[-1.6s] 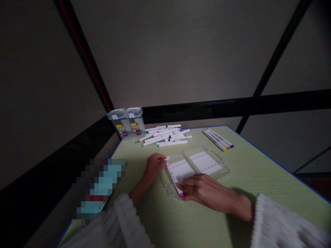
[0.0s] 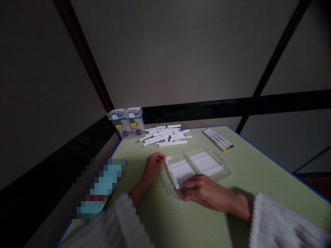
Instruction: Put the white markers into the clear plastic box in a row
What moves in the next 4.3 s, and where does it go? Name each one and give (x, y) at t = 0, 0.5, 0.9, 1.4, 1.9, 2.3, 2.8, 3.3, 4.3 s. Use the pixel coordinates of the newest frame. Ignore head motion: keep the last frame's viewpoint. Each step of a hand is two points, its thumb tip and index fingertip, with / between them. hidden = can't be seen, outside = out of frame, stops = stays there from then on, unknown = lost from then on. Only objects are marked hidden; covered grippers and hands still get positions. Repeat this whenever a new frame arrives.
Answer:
left hand: (164, 159)/(167, 159) (163, 158)/(167, 161) (163, 159)/(167, 162) (160, 161)/(168, 161) (160, 163)/(169, 164) (160, 162)/(168, 162) (157, 156)/(164, 154) (161, 153)/(163, 145) (159, 155)/(161, 154)

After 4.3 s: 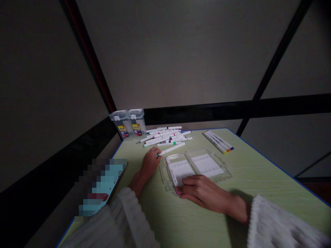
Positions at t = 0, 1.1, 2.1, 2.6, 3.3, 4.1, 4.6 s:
white marker with turquoise ends: (172, 149) (172, 150) (172, 149) (173, 149) (190, 157) (187, 148) (191, 148)
left hand: (160, 156)/(162, 155) (159, 151)/(159, 149) (157, 149)/(156, 148) (159, 149)/(158, 148) (169, 152)/(169, 154) (183, 165)/(184, 168) (184, 165)/(185, 168)
right hand: (181, 198)/(180, 196) (181, 198)/(179, 196) (181, 197)/(181, 197) (181, 199)/(177, 194) (188, 177)/(180, 167) (189, 178)/(183, 159) (189, 180)/(180, 161)

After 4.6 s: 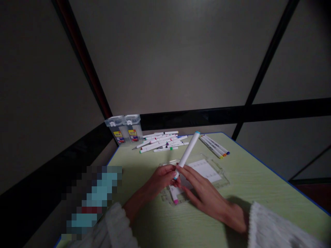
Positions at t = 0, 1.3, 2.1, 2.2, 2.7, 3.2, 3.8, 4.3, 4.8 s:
white marker with turquoise ends: (187, 154) (179, 165) (176, 167) (176, 168) (172, 173) (171, 178) (172, 180) (173, 183) (173, 183)
left hand: (180, 173)/(182, 175) (158, 153)/(160, 163) (162, 157)/(161, 156) (162, 157)/(160, 155) (161, 157)/(156, 156) (163, 158)/(159, 157) (163, 159)/(162, 156) (168, 167)/(166, 160) (169, 168)/(166, 161)
right hand: (186, 188)/(177, 168) (193, 171)/(193, 161) (187, 174)/(189, 176) (186, 176)/(187, 177) (183, 194)/(177, 184) (182, 207)/(174, 195) (180, 210)/(176, 198) (179, 211)/(175, 194) (179, 211)/(176, 197)

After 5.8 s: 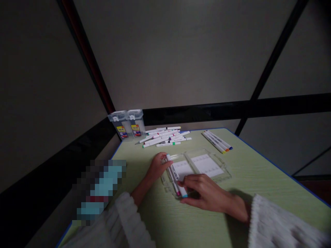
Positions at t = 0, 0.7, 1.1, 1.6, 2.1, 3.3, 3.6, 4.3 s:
white marker with turquoise ends: (176, 176) (176, 176) (176, 175) (177, 175) (177, 175) (176, 175) (176, 174) (177, 164)
left hand: (171, 162)/(169, 156) (171, 162)/(169, 156) (171, 162)/(169, 155) (172, 161)/(170, 155) (172, 162)/(170, 155) (172, 161)/(169, 155) (170, 160)/(166, 154) (160, 148)/(159, 151)
right hand: (181, 201)/(181, 191) (182, 201)/(180, 191) (181, 200)/(180, 191) (181, 199)/(181, 191) (182, 199)/(178, 188) (182, 197)/(178, 187) (182, 197)/(177, 186) (192, 181)/(184, 172)

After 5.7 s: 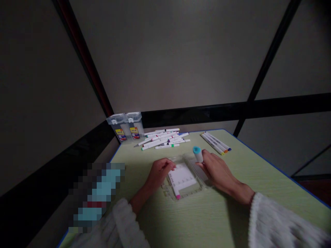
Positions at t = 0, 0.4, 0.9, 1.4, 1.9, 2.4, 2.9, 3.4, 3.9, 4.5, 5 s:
white marker with turquoise ends: (199, 156) (207, 137) (216, 144) (215, 145) (212, 147) (213, 146) (219, 145) stops
bunch of white markers with yellow, orange and blue ends: (216, 143) (216, 143) (216, 143) (216, 143) (216, 141) (216, 141) (222, 141) (222, 141) (224, 143) stops
left hand: (174, 164)/(176, 168) (173, 164)/(175, 168) (173, 165)/(174, 169) (174, 166)/(174, 169) (173, 166)/(174, 168) (172, 166)/(173, 169) (171, 165)/(172, 168) (170, 163)/(171, 166) (162, 156)/(162, 156) (158, 158)/(160, 148) (160, 158)/(159, 147)
right hand: (197, 163)/(198, 164) (212, 148)/(216, 151) (220, 150)/(225, 153) (220, 150)/(226, 151) (217, 149)/(223, 143) (219, 149)/(216, 144) (226, 149)/(226, 145) (225, 148)/(227, 143) (220, 146)/(218, 141) (194, 176)/(185, 173) (193, 178)/(185, 177)

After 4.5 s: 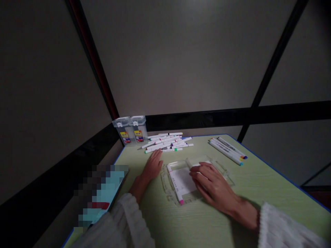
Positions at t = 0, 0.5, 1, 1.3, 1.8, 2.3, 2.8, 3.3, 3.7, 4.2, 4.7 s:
white marker with a green band: (171, 150) (171, 151) (170, 154) (169, 155) (168, 156) (168, 157) (171, 154) (184, 155) (192, 157) (183, 161) (184, 161)
left hand: (161, 161)/(163, 151) (163, 161)/(162, 151) (162, 161)/(164, 152) (160, 159)/(162, 157) (160, 159)/(161, 160) (160, 157)/(160, 157) (162, 154)/(159, 154) (171, 158)/(170, 158) (181, 165)/(179, 164) (195, 184)/(189, 173) (196, 185)/(187, 178)
right hand: (197, 180)/(188, 177) (196, 182)/(188, 181) (196, 183)/(189, 182) (196, 183)/(189, 182) (196, 184)/(189, 184) (195, 185)/(190, 186) (195, 183)/(189, 184) (195, 183)/(185, 164) (196, 181)/(189, 160) (192, 188)/(184, 167) (193, 188)/(183, 173)

